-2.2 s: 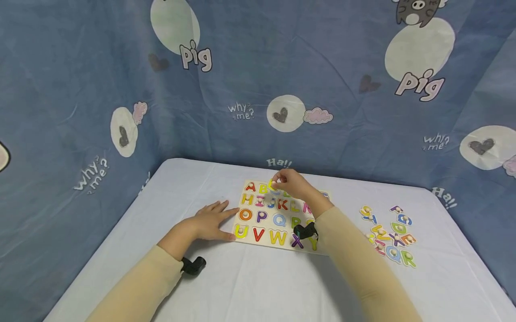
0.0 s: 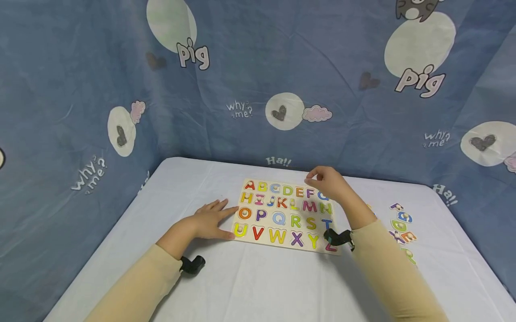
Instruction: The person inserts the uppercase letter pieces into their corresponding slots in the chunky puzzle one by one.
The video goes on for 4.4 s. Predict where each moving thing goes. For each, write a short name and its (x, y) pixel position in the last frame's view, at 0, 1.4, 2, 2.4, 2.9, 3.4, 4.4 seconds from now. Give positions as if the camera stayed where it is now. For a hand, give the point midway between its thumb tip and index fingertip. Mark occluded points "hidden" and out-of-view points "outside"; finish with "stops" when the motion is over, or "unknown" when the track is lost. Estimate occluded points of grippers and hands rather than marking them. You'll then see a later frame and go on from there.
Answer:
green letter R piece: (410, 256) (410, 256) (408, 255) (407, 249) (369, 223) (322, 214) (296, 219)
right hand: (299, 180) (394, 245) (398, 254) (396, 247) (359, 223) (314, 213) (286, 219)

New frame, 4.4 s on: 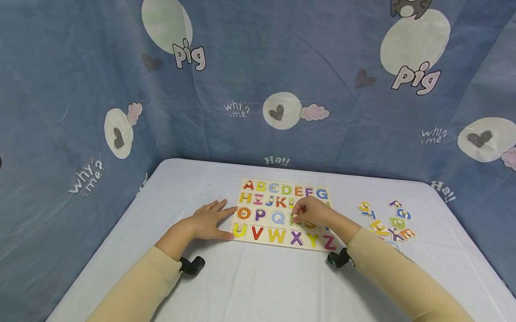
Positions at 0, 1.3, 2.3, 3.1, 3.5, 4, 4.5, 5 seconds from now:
light blue letter Q piece: (393, 245) (393, 245) (393, 245) (392, 246) (380, 231) (345, 211) (301, 209) (278, 216)
right hand: (285, 218) (338, 223) (381, 245) (384, 246) (372, 231) (336, 212) (295, 211) (272, 214)

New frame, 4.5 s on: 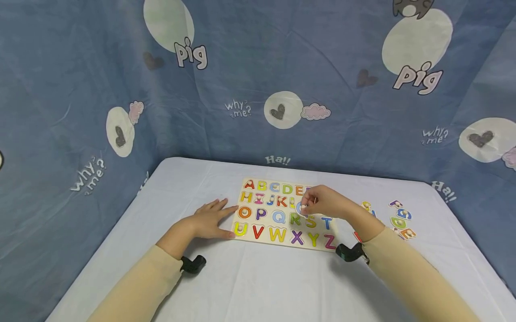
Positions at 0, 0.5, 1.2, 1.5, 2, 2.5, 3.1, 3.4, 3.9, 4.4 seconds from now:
light blue letter Q piece: (302, 208) (279, 215) stops
right hand: (296, 210) (273, 213) (270, 217) (272, 215) (299, 202) (347, 201) (386, 209) (390, 216) (390, 223) (388, 221)

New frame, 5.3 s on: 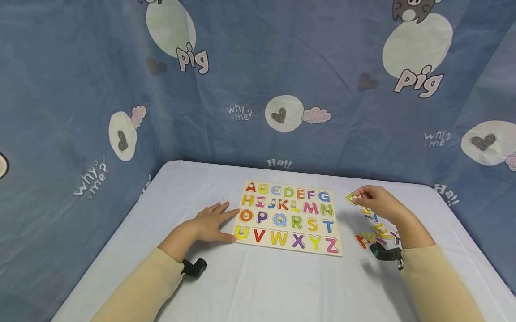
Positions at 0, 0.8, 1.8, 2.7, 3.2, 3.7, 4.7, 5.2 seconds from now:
green letter D piece: (352, 198) (294, 192) (288, 191) stops
orange letter E piece: (410, 238) (410, 238) (410, 238) (410, 238) (410, 238) (409, 237) (404, 224) (367, 198)
right hand: (343, 199) (287, 192) (282, 190) (345, 194) (393, 219) (401, 234) (394, 225) (356, 200)

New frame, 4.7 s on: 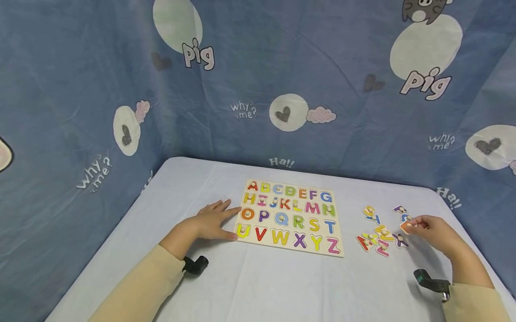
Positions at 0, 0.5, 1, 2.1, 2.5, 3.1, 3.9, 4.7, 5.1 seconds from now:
orange letter E piece: (406, 226) (371, 199) (324, 189) (303, 192) stops
right hand: (396, 227) (359, 201) (314, 190) (294, 192) (296, 190) (337, 184) (387, 193) (392, 210) (390, 208)

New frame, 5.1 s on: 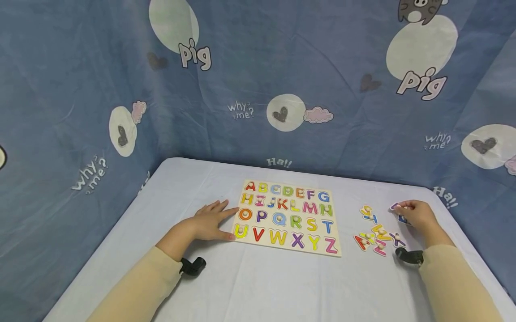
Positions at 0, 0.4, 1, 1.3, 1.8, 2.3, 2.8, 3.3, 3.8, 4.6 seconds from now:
purple letter F piece: (395, 207) (384, 195) (345, 187) (327, 188) (312, 193) stops
right hand: (387, 207) (374, 196) (336, 189) (317, 189) (303, 192) (302, 193) (306, 190) (328, 187) (360, 197) (397, 212)

